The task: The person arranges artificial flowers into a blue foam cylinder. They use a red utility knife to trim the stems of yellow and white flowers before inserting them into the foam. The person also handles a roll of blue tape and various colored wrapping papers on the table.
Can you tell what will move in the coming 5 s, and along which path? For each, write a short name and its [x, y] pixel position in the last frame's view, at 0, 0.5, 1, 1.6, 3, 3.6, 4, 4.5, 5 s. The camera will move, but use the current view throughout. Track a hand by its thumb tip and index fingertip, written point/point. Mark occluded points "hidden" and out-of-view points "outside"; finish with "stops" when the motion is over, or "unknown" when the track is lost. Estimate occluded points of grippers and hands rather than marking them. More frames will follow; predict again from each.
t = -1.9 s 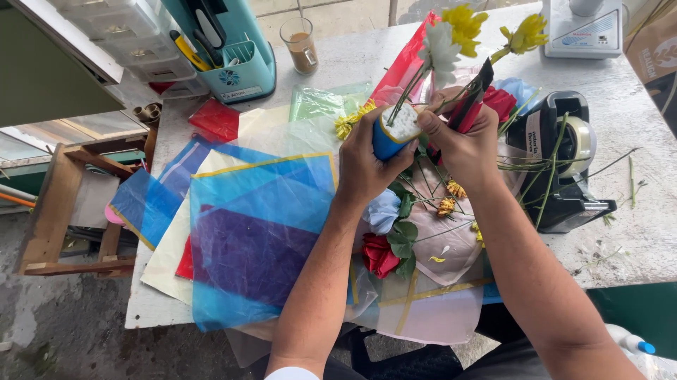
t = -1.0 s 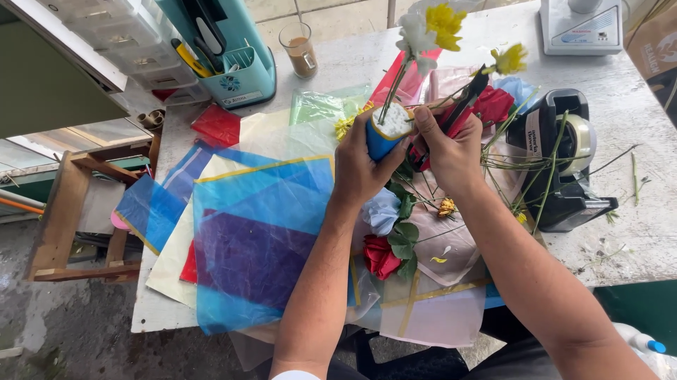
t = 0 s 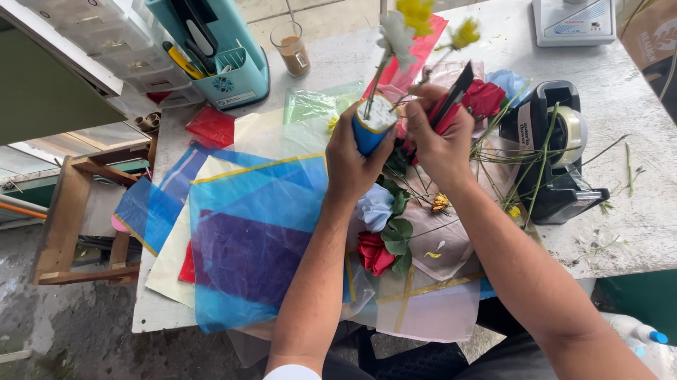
blue foam cylinder with yellow trim: [372, 125] [383, 130] [386, 130] [378, 126] stops
red utility knife: [446, 108] [433, 127] [436, 128] [478, 114] [437, 135] [446, 125] [456, 110] [449, 114] [449, 111]
white flower sprig: [391, 51] [447, 77] [458, 87] [508, 84] [462, 121] [482, 114] [492, 83] stops
small yellow flower stem: [449, 51] [466, 69] [472, 70] [451, 56] [437, 53] [439, 53] [446, 54] [453, 60] [454, 58]
left hand: [398, 130]/[366, 100] [408, 140]/[379, 102] [409, 141]/[380, 104] [396, 137]/[362, 102] [395, 136]/[362, 100] [399, 136]/[361, 100] [399, 140]/[363, 102] stops
right hand: [410, 102]/[412, 97] [396, 114]/[398, 110] [404, 113]/[404, 117] [447, 102]/[447, 106] [402, 119]/[408, 113] [416, 105]/[418, 102] [425, 94]/[421, 101] [414, 99]/[415, 104] [422, 95]/[417, 109]

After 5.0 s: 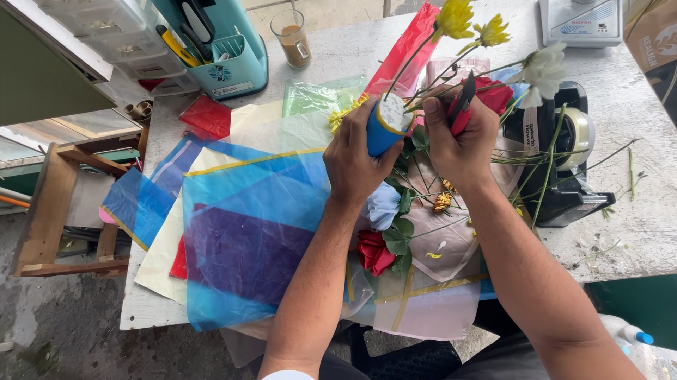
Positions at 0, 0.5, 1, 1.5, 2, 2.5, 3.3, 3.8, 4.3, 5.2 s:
blue foam cylinder with yellow trim: [387, 125] [388, 126] [388, 125] [389, 126] [389, 127] [389, 130] [320, 114] [320, 119] [310, 128] [310, 128]
red utility knife: [461, 108] [456, 110] [444, 116] [446, 110] [440, 113] [437, 117] [446, 106] [410, 128] [403, 127] [394, 124]
white flower sprig: [506, 80] [499, 75] [496, 72] [498, 72] [491, 71] [481, 65] [486, 60] [412, 72] [338, 98] [335, 139]
small yellow flower stem: [468, 53] [467, 54] [468, 53] [468, 53] [469, 55] [466, 57] [352, 46] [357, 86] stops
left hand: [408, 137]/[374, 98] [408, 139]/[376, 100] [407, 138]/[375, 101] [406, 138]/[375, 101] [405, 137]/[377, 100] [406, 139]/[377, 101] [344, 107]/[306, 101] [344, 108]/[324, 92] [368, 125]/[378, 122] [373, 117]/[366, 112]
right hand: [434, 91]/[428, 105] [423, 96]/[421, 112] [412, 106]/[416, 106] [412, 103]/[411, 108] [410, 107]/[411, 110] [409, 107]/[408, 113] [412, 105]/[408, 108] [382, 137]/[392, 158] [375, 154]/[384, 145] [391, 119]/[386, 121]

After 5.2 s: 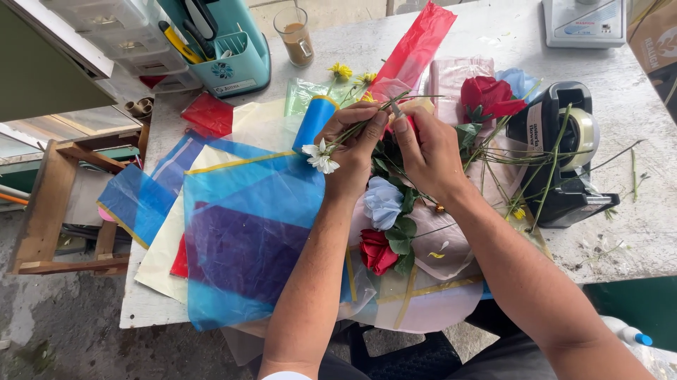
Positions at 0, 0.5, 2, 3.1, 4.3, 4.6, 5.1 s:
red utility knife: [403, 122] [404, 125] [563, 296] [542, 278] [568, 294] [575, 295] [597, 274]
white flower sprig: [343, 137] [338, 140] [481, 277] [450, 259] [468, 273] [467, 268] [472, 266]
left hand: [382, 115]/[374, 111] [378, 120]/[368, 127] [557, 290]/[536, 302] [528, 264]/[516, 246] [557, 288]/[544, 247] [560, 291]/[546, 242] [562, 279]/[556, 244]
right hand: [400, 117]/[394, 120] [397, 128]/[397, 130] [564, 303]/[533, 303] [538, 279]/[516, 274] [576, 310]/[539, 294] [574, 312]/[546, 294] [611, 272]/[566, 275]

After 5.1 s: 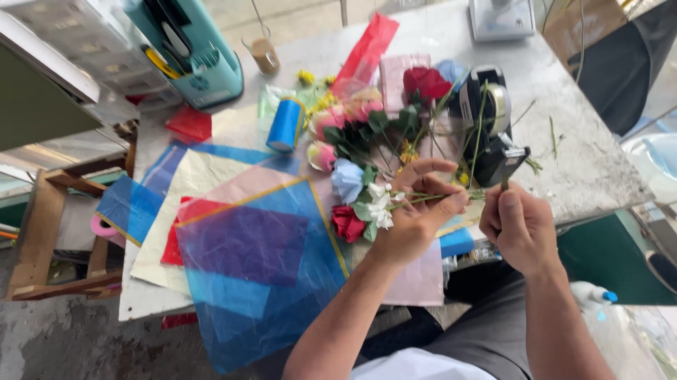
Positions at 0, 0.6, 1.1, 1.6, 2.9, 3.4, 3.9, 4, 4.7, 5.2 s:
blue foam cylinder with yellow trim: [286, 125] [286, 125] [286, 125] [286, 125] [286, 125] [286, 125] [286, 125] [286, 125] [296, 107] [310, 100]
red utility knife: [505, 201] [478, 223] [451, 131] [435, 100] [386, 162] [376, 118] [388, 58] [383, 69] [387, 89] [394, 82]
white flower sprig: [402, 201] [390, 209] [328, 191] [268, 166] [355, 141] [352, 100] [370, 41] [369, 49] [375, 67] [388, 61]
small yellow flower stem: [325, 87] [325, 87] [325, 87] [325, 87] [325, 87] [325, 87] [325, 87] [325, 87] [327, 57] [288, 28]
left hand: [464, 197]/[456, 172] [439, 213]/[419, 164] [372, 184]/[354, 163] [310, 172]/[302, 173] [368, 180]/[362, 165] [321, 198]/[283, 156] [288, 195]/[257, 172] [282, 185]/[253, 165] [306, 98]/[289, 107] [319, 99]/[316, 87]
right hand: [510, 194]/[487, 209] [441, 213]/[440, 205] [432, 115]/[426, 113] [428, 110]/[433, 109] [358, 163]/[356, 149] [352, 126]/[354, 128] [361, 61]/[367, 77] [359, 70]/[367, 83] [369, 85]/[371, 89] [373, 77]/[373, 84]

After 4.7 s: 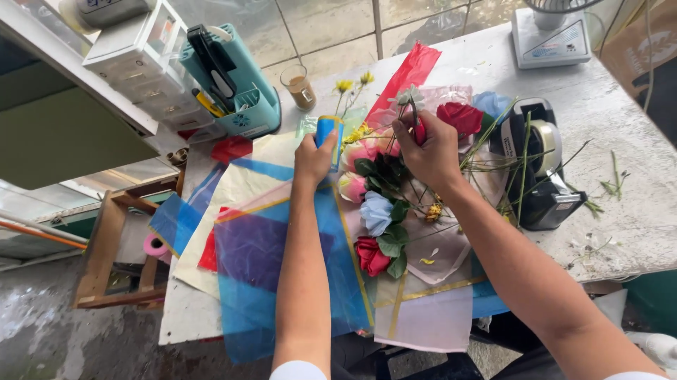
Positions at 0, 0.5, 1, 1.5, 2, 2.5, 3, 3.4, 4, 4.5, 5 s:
blue foam cylinder with yellow trim: [328, 139] [339, 138] [347, 130] [349, 133] [350, 136] [354, 138] [353, 138] [357, 138] [357, 138] [359, 140] [362, 140]
red utility knife: [418, 127] [425, 121] [435, 121] [439, 125] [426, 133] [414, 137] [415, 135] [412, 140] [406, 144] stops
white flower sprig: [406, 106] [420, 100] [433, 98] [436, 103] [427, 119] [426, 121] [431, 123] [431, 122] [431, 125] stops
small yellow flower stem: [360, 91] [320, 71] [382, 124] [408, 151] [421, 149] [425, 153] [427, 149] [430, 150] [431, 150] [433, 155] [440, 156]
left hand: [337, 131]/[322, 138] [349, 136]/[347, 123] [372, 139]/[343, 110] [370, 141]/[342, 113] [364, 142]/[339, 116] [365, 142]/[342, 114] [367, 142]/[342, 114] [370, 142]/[346, 114] [371, 142]/[346, 115] stops
right hand: [400, 122]/[401, 127] [403, 115]/[403, 122] [411, 113]/[409, 113] [415, 121]/[416, 114] [402, 129]/[399, 126] [392, 130]/[391, 127] [397, 130]/[397, 128] [389, 131]/[388, 127] [381, 132]/[381, 130] [380, 138]/[380, 137] [380, 137]/[382, 138]

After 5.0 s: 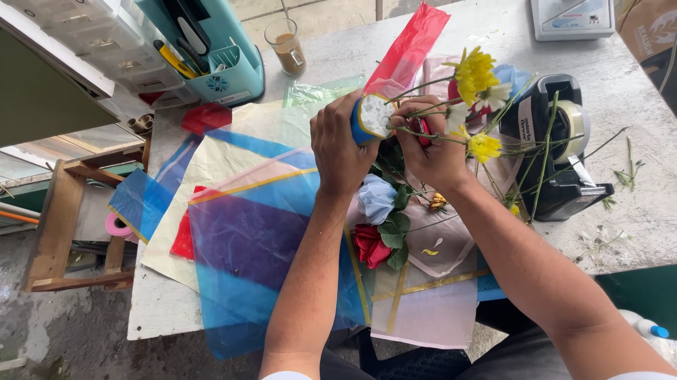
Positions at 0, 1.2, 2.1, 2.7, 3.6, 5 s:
blue foam cylinder with yellow trim: [371, 118] [342, 110] [306, 107] [314, 106] [367, 116] [372, 117]
red utility knife: [423, 130] [430, 122] [413, 112] [405, 120] [433, 172] [433, 172]
white flower sprig: [461, 109] [431, 86] [314, 37] [333, 39] [462, 84] [457, 83]
small yellow flower stem: [463, 141] [385, 78] [275, 52] [290, 52] [429, 86] [458, 110]
left hand: [381, 121]/[359, 90] [373, 109]/[330, 87] [335, 100]/[299, 96] [345, 102]/[309, 94] [395, 124]/[358, 89] [388, 126]/[362, 88]
right hand: [395, 116]/[396, 117] [405, 106]/[405, 112] [393, 102]/[396, 119] [394, 134]/[411, 82] [395, 110]/[400, 105] [393, 110]/[393, 108]

